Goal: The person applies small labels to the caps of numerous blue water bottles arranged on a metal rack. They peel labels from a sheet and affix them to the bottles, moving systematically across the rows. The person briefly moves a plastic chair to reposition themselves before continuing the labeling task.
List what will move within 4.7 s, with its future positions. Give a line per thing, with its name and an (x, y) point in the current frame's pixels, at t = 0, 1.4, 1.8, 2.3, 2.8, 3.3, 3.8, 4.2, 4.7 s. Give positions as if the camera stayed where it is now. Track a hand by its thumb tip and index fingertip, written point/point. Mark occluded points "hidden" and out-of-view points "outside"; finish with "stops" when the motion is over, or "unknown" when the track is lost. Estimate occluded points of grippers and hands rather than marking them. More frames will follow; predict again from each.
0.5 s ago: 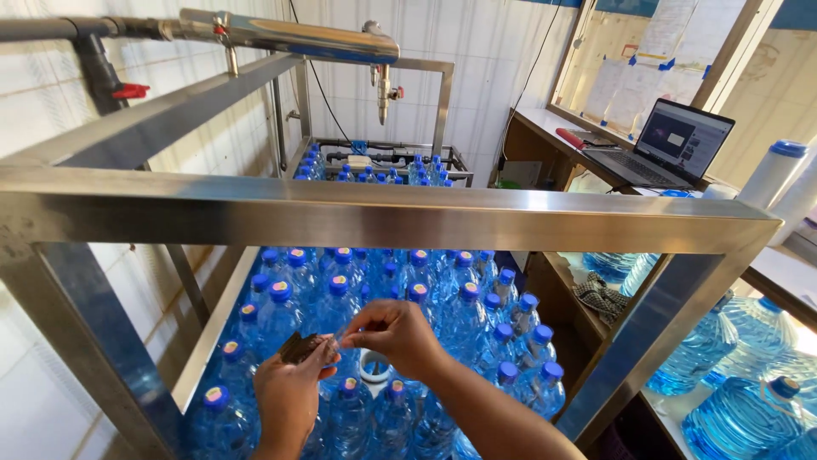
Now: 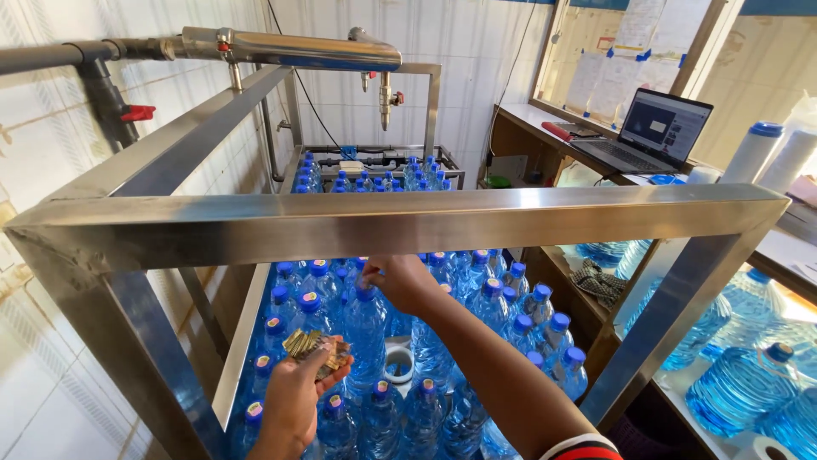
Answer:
stack of gold label sheets: (315, 350) (285, 345) (268, 348) (281, 346) (280, 350) (283, 345) (277, 350) (285, 346) (283, 343)
small cap label: hidden hidden hidden hidden hidden hidden hidden (304, 337) (318, 316)
left hand: (326, 338)/(336, 340) (303, 335)/(307, 338) (283, 336)/(290, 333) (308, 338)/(308, 340) (306, 339)/(308, 340) (305, 335)/(313, 334) (296, 337)/(306, 339) (311, 335)/(322, 336) (309, 336)/(309, 336)
right hand: (363, 284)/(364, 283) (321, 293)/(315, 289) (319, 312)/(288, 291) (318, 329)/(314, 321) (320, 328)/(318, 320) (320, 274)/(310, 278) (304, 271)/(313, 276) (307, 345)/(305, 334) (330, 312)/(321, 314)

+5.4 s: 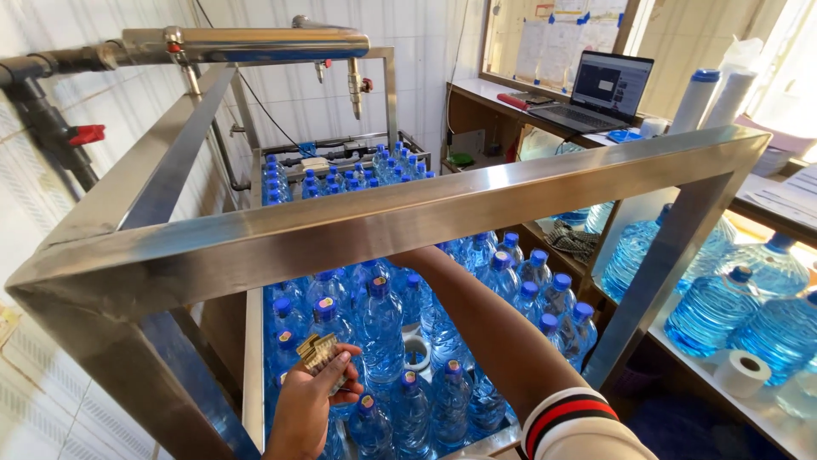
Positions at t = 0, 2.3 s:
left hand: (339, 350)/(355, 351) (606, 258)/(565, 231)
right hand: (365, 259)/(370, 252) (685, 117)/(702, 108)

